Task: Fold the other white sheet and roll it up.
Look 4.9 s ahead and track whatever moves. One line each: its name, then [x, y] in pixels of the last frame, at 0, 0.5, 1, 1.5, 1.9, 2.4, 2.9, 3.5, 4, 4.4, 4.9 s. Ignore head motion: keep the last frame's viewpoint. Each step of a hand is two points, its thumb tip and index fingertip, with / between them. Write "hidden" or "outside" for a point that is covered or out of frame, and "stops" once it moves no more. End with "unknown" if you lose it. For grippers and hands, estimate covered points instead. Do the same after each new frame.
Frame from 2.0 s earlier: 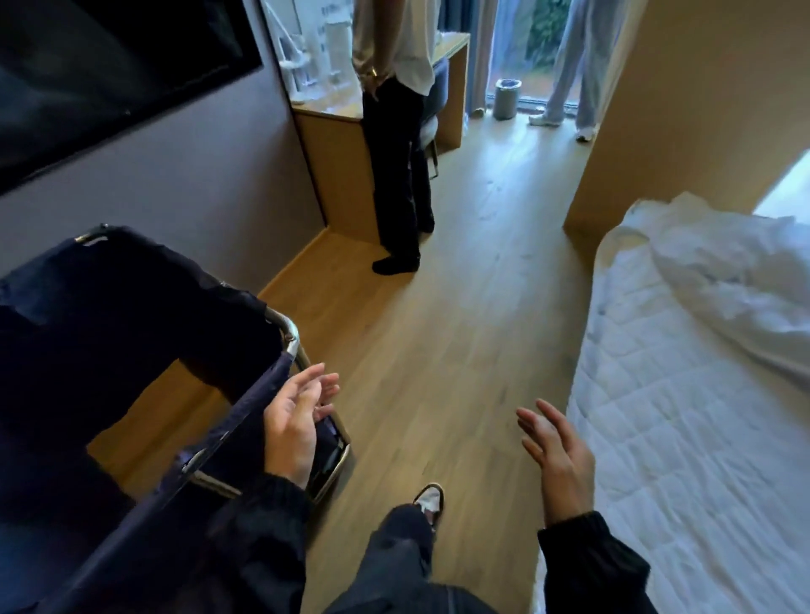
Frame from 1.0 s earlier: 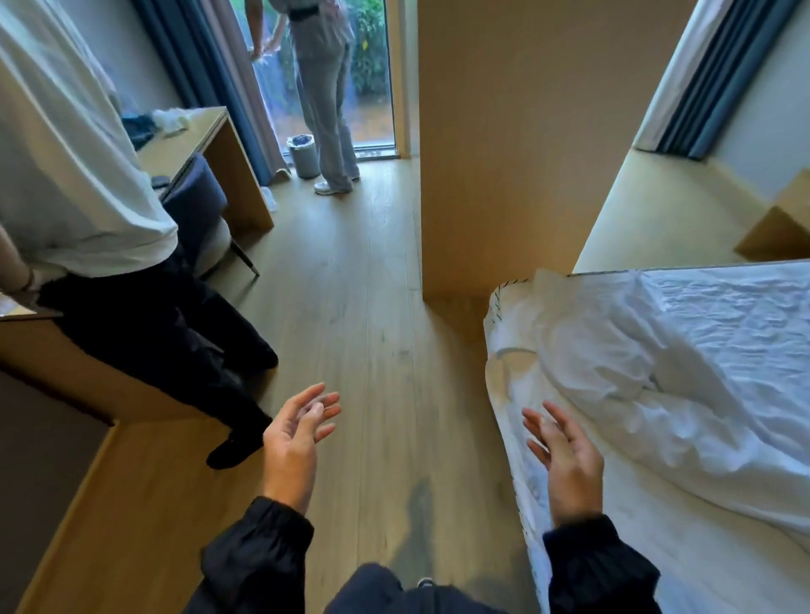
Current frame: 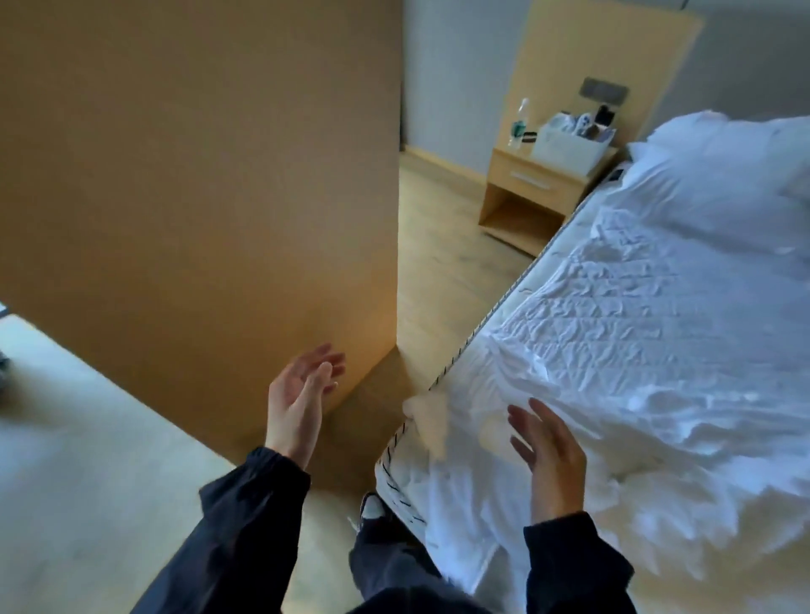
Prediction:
white bed sheet: [645, 475] [645, 475] [645, 475] [645, 475] [645, 475] [645, 475] [645, 475] [640, 469] [639, 441] [663, 400] [657, 406]
left hand: [325, 359]/[337, 344] [451, 187]/[460, 189] [526, 185]/[540, 187] [605, 218]/[619, 222] [685, 234]/[697, 244] [688, 281]/[704, 280] [626, 310]/[634, 319] [538, 369]/[552, 381] [566, 350]/[564, 353] [579, 294]/[574, 298] [608, 316]/[603, 314]
right hand: [529, 416]/[527, 398] [531, 286]/[539, 279] [552, 256]/[564, 253] [617, 266]/[629, 282] [655, 317]/[671, 324] [638, 316]/[649, 329] [578, 334]/[580, 353] [527, 366]/[532, 387] [554, 321]/[554, 324] [565, 298]/[570, 298] [579, 288]/[576, 294]

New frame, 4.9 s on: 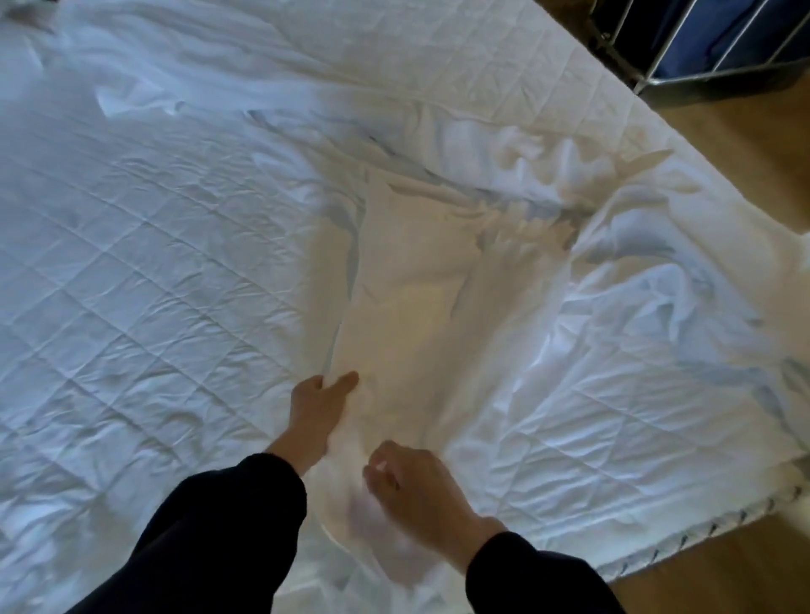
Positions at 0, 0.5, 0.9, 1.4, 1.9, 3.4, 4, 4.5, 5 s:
white bed sheet: [456, 228] [422, 245] [429, 247] [428, 231] [400, 239] [402, 263] [413, 281] [418, 289] [416, 289]
left hand: [357, 374]/[352, 389] [276, 426]/[280, 458] [306, 392]/[314, 398] [290, 324]/[284, 341] [245, 346]/[252, 363] [343, 515]/[338, 518] [310, 593]/[317, 580] [293, 543]/[309, 529] [344, 611]/outside
right hand: [361, 467]/[366, 466] [294, 379]/[331, 374] [337, 412]/[341, 402] [315, 411]/[322, 411] [253, 430]/[280, 387] [367, 574]/[352, 521] outside/[346, 606] [431, 610]/[420, 578] outside/[346, 565]

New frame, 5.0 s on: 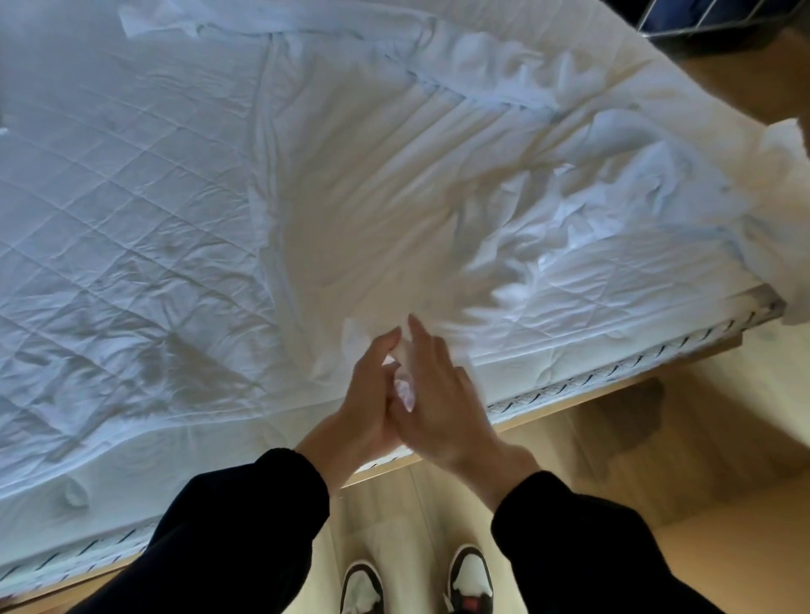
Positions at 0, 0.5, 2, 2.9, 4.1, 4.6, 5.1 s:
white bed sheet: [437, 177] [437, 188] [523, 176] [578, 141] [650, 155] [665, 116] [689, 118]
left hand: [412, 334]/[439, 364] [447, 400]/[469, 383] [628, 282]/[591, 249] [680, 280]/[687, 279] [776, 310]/[763, 306] [793, 164]/[766, 148] [805, 157]/[809, 157]
right hand: [386, 380]/[411, 307] [491, 372]/[482, 376] [618, 316]/[638, 315] [694, 221]/[686, 241] [778, 271]/[767, 282] outside outside

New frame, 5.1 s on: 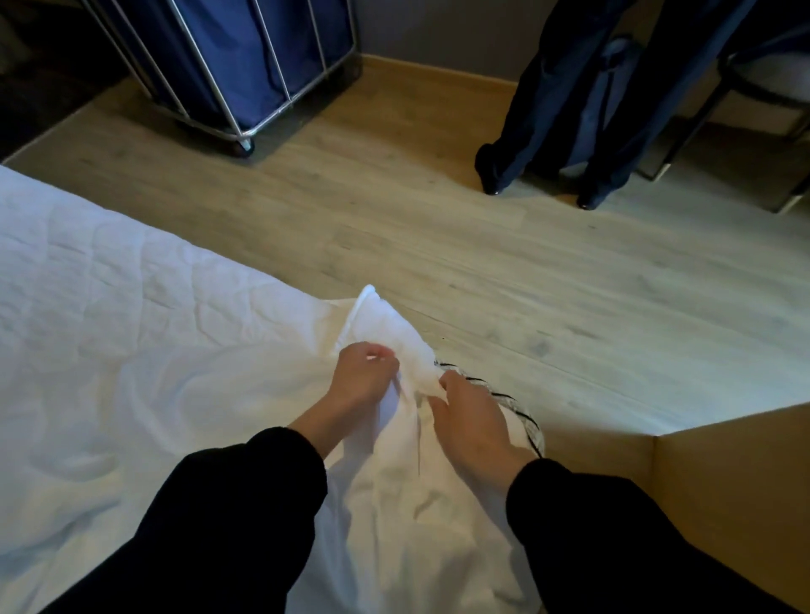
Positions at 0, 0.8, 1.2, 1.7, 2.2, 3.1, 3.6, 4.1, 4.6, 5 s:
white bed sheet: [228, 424] [300, 481] [248, 489] [229, 558] [250, 482] [320, 450] outside outside outside outside
left hand: [394, 360]/[397, 361] [338, 418]/[316, 401] [270, 305]/[255, 330] [313, 440]/[279, 441] [228, 302]/[227, 280] [324, 338]/[318, 334] [204, 515]/[205, 465] outside outside unknown
right hand: [435, 393]/[439, 380] [435, 358]/[429, 365] [379, 383]/[382, 373] [330, 534]/[315, 538] [403, 311]/[406, 319] [387, 322]/[402, 283] [360, 474]/[392, 467] outside outside unknown

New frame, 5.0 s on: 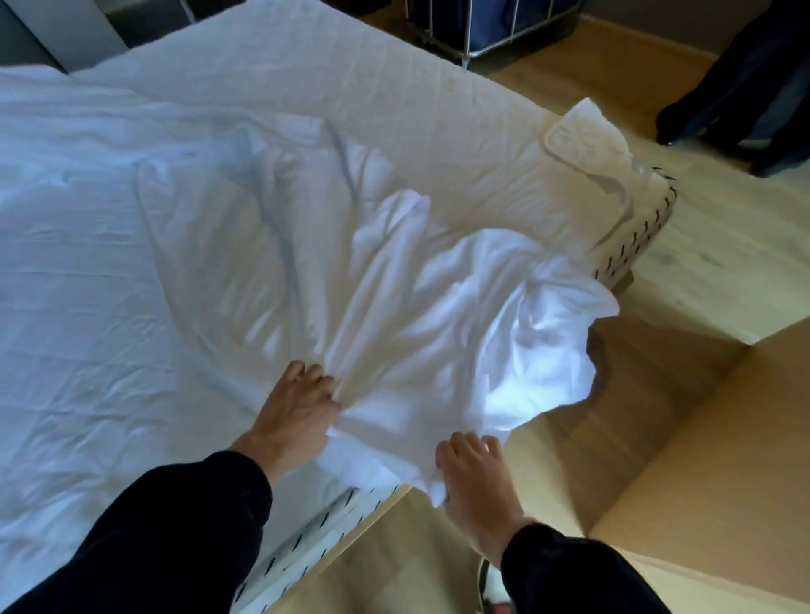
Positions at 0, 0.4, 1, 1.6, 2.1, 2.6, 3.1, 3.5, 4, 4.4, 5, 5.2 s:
white bed sheet: [335, 279] [307, 286] [309, 243] [277, 231] [280, 237] [286, 237] [237, 268] [246, 259] [255, 255] [235, 254] [240, 277] [249, 284]
left hand: [293, 455]/[307, 432] [314, 419]/[331, 398] [300, 280]/[286, 253] [235, 298]/[239, 299] [242, 251]/[247, 266] [242, 243]/[241, 248] [180, 327]/[184, 324] [193, 290]/[202, 291] [198, 244]/[217, 252] [153, 278]/[157, 286] [206, 325]/[213, 346] [220, 354]/[227, 361]
right hand: [460, 525]/[447, 491] [402, 434]/[400, 400] [302, 304]/[323, 258] [259, 298]/[247, 294] [248, 317]/[246, 300] [268, 282]/[265, 268] [229, 350]/[233, 342] [288, 287]/[293, 289] [278, 290]/[286, 303] [213, 303]/[238, 315] [230, 365]/[258, 358] [210, 406]/[253, 380]

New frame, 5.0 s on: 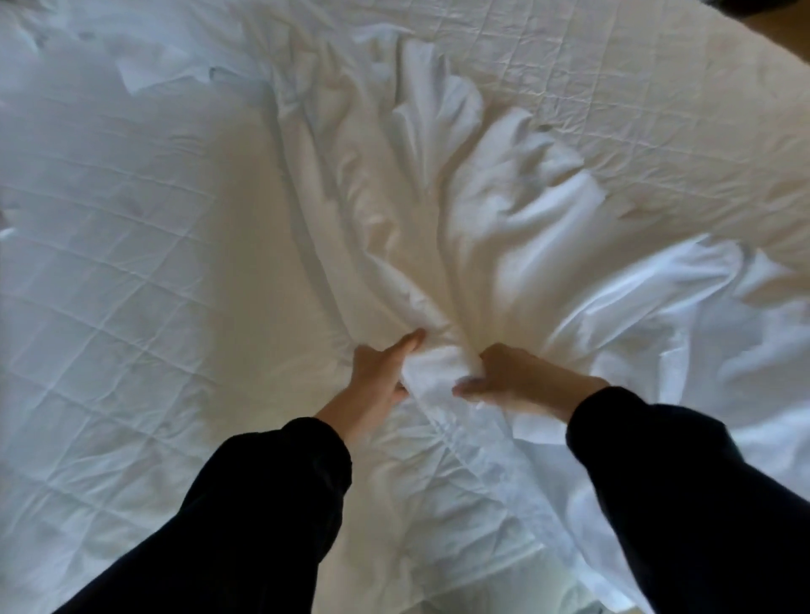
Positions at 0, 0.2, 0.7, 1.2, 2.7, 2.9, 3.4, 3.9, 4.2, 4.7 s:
white bed sheet: [475, 272] [489, 286] [566, 315] [602, 346] [571, 399] [590, 404] [593, 482] [560, 436] [536, 392] [554, 399]
left hand: [431, 332]/[404, 346] [431, 368]/[426, 373] [509, 417]/[468, 429] [587, 475]/[539, 485] [445, 551]/[439, 568] [459, 567]/[433, 584] outside [469, 547]/[402, 538] [441, 469]/[404, 493] [419, 525]/[404, 534]
right hand: [451, 391]/[472, 382] [437, 451]/[461, 410] [650, 385]/[652, 351] [796, 411]/[809, 388] [674, 458]/[683, 403] [559, 584]/[547, 500] [534, 611]/outside [593, 490]/[595, 466] [648, 400]/[699, 368] [676, 405]/[725, 387]

